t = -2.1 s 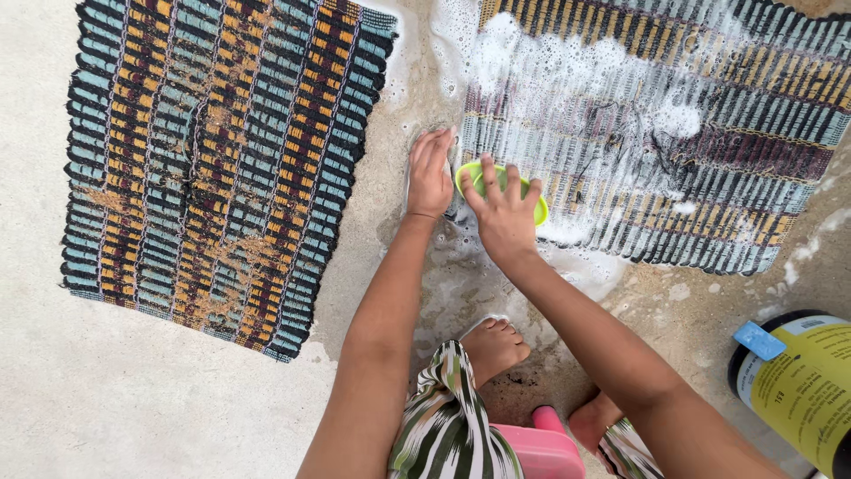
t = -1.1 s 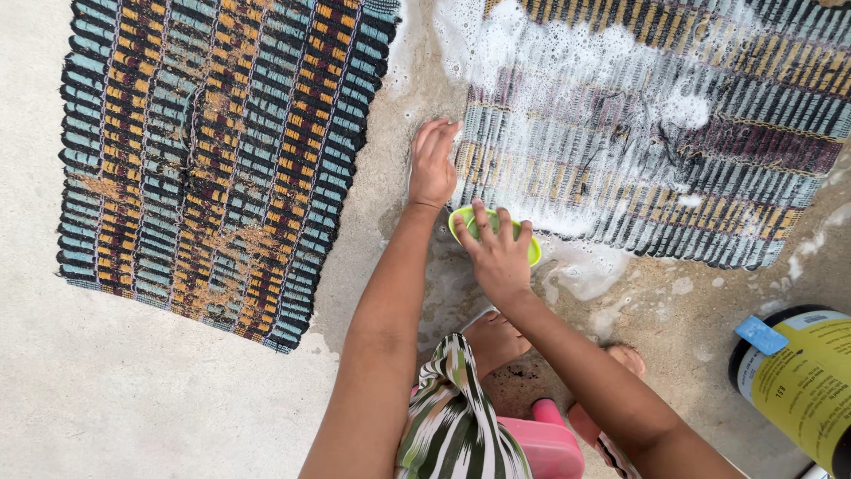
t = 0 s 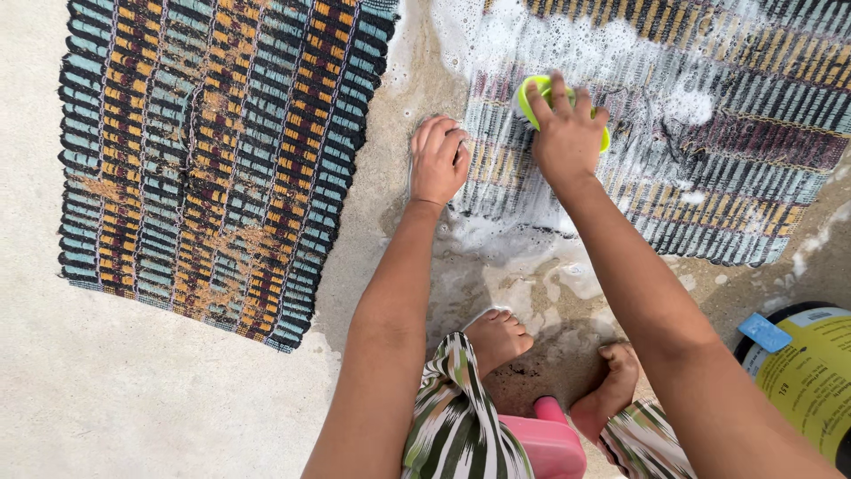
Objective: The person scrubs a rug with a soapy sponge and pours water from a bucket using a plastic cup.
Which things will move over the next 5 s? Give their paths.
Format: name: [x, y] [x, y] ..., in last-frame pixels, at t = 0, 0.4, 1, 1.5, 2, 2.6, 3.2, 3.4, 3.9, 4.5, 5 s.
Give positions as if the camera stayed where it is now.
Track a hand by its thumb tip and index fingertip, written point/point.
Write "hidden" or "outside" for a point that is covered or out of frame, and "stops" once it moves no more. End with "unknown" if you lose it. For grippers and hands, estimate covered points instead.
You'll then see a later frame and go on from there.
lime green scrub brush: [564, 114] [547, 217] [616, 77] [584, 202] [630, 101] [607, 124] [626, 76] [616, 107] [586, 167] [624, 58] [583, 71]
left hand: [461, 148]/[463, 137] [473, 149]/[464, 137] [472, 151]/[462, 136] [473, 148]/[463, 132] [472, 149]/[461, 133] [485, 217]/[485, 180] [492, 198]/[502, 194] [487, 210]/[497, 209] [499, 173]/[479, 116] [491, 166]/[482, 112] [487, 143]/[482, 113]
right hand: [546, 133]/[532, 89] [532, 219]/[516, 187] [594, 102]/[593, 48] [565, 212]/[557, 175] [606, 117]/[609, 70] [591, 135]/[584, 91] [598, 93]/[616, 34] [589, 125]/[603, 69] [566, 174]/[567, 138] [595, 77]/[603, 21] [560, 85]/[560, 33]

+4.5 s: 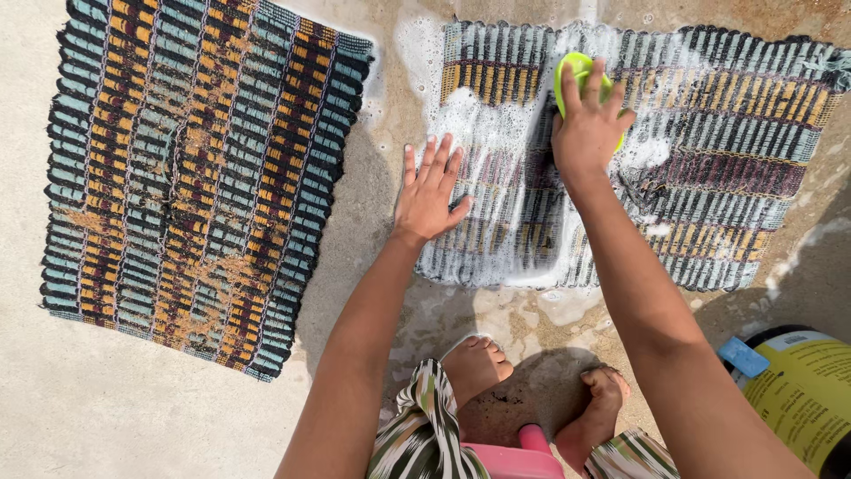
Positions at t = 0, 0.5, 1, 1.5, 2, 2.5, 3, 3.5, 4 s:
lime green scrub brush: [589, 101] [551, 112] [528, 171] [532, 57] [496, 179] [500, 44] [495, 129] [488, 78] [507, 113]
left hand: [468, 199]/[457, 149] [463, 178]/[458, 150] [459, 173]/[454, 134] [458, 170]/[454, 129] [451, 166]/[443, 124] [451, 164]/[436, 121] [449, 158]/[440, 133] [449, 160]/[441, 147] [456, 159]/[443, 151]
right hand: [563, 117]/[567, 68] [531, 125]/[529, 78] [511, 173]/[500, 137] [511, 79]/[506, 27] [477, 182]/[462, 147] [485, 58]/[470, 26] [475, 138]/[461, 98] [472, 91]/[454, 51] [491, 130]/[476, 85]

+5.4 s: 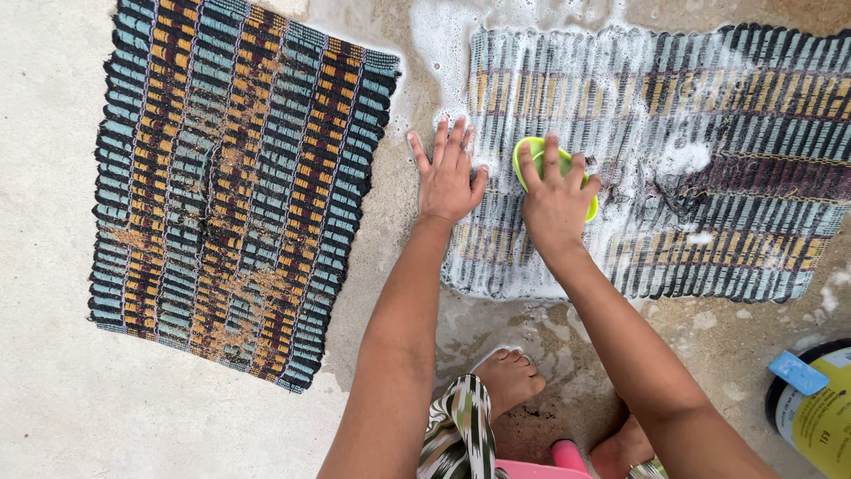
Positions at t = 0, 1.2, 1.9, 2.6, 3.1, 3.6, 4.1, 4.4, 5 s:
lime green scrub brush: [555, 178] [535, 86] [498, 101] [531, 158] [553, 58] [558, 174] [582, 108] [575, 220] [619, 76]
right hand: [540, 186]/[527, 143] [515, 107]/[503, 57] [477, 108]/[466, 68] [512, 172]/[503, 124] [538, 77]/[527, 27] [541, 190]/[531, 145] [562, 126]/[556, 75] [557, 228]/[550, 187] [596, 96]/[598, 46]

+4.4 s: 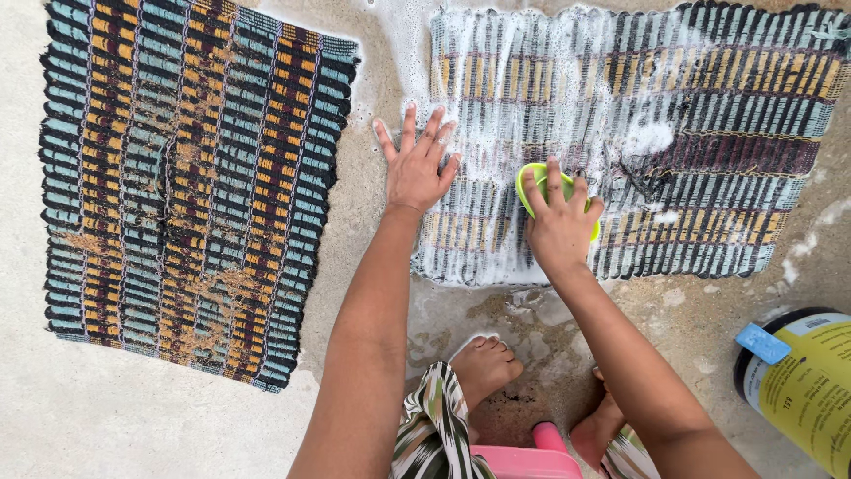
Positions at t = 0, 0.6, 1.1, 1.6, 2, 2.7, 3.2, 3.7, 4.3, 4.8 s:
lime green scrub brush: [557, 202] [596, 53] [593, 153] [597, 118] [579, 210] [589, 191] [605, 92] [595, 220] [619, 57] [595, 215]
left hand: [456, 154]/[452, 125] [455, 154]/[452, 127] [456, 154]/[452, 128] [454, 156]/[450, 133] [511, 198]/[508, 137] [544, 221]/[537, 126] [546, 220]/[539, 127] [545, 213]/[541, 123] [549, 213]/[540, 125] [553, 213]/[544, 123]
right hand: [540, 211]/[530, 170] [574, 74]/[573, 22] [574, 164]/[572, 116] [580, 130]/[576, 82] [553, 216]/[553, 179] [571, 190]/[563, 154] [580, 100]/[585, 60] [568, 218]/[568, 182] [591, 57]/[599, 39] [573, 216]/[573, 178]

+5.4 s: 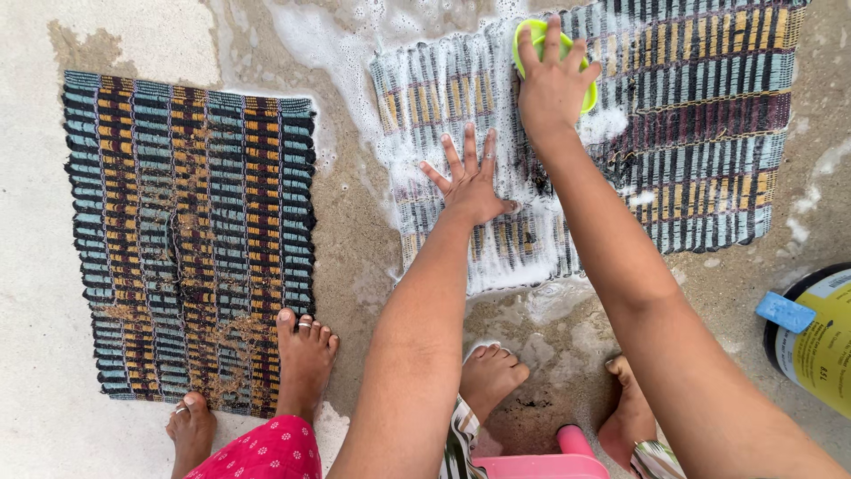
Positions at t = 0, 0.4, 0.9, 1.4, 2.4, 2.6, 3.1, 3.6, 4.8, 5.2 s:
lime green scrub brush: [555, 67] [558, 198] [553, 36] [559, 222] [561, 230] [554, 183] [555, 49] [559, 209] [548, 116] [552, 109]
right hand: [535, 83]/[526, 38] [540, 205]/[528, 168] [524, 45]/[527, 5] [538, 226]/[527, 189] [540, 235]/[528, 196] [529, 187]/[526, 152] [526, 63]/[527, 20] [540, 218]/[530, 180] [529, 122]/[521, 84] [534, 121]/[521, 78]

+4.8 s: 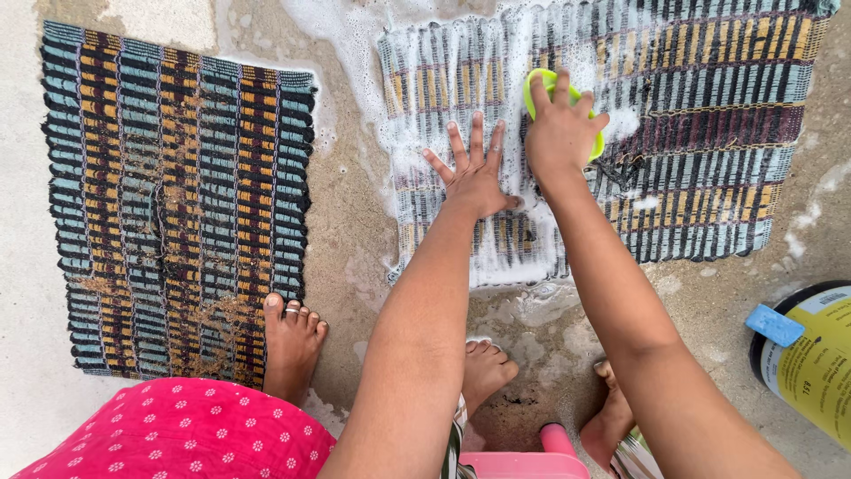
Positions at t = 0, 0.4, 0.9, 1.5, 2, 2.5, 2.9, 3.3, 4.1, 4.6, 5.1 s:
lime green scrub brush: [564, 114] [569, 107] [569, 135] [571, 202] [570, 65] [567, 228] [566, 118] [561, 136] [566, 41] [569, 187] [578, 52]
right hand: [543, 119]/[539, 78] [550, 119]/[540, 73] [548, 143]/[543, 103] [549, 202]/[538, 165] [545, 76]/[545, 33] [546, 226]/[536, 192] [549, 123]/[541, 84] [545, 140]/[533, 102] [536, 49]/[543, 10] [546, 191]/[542, 152] [545, 66]/[553, 21]

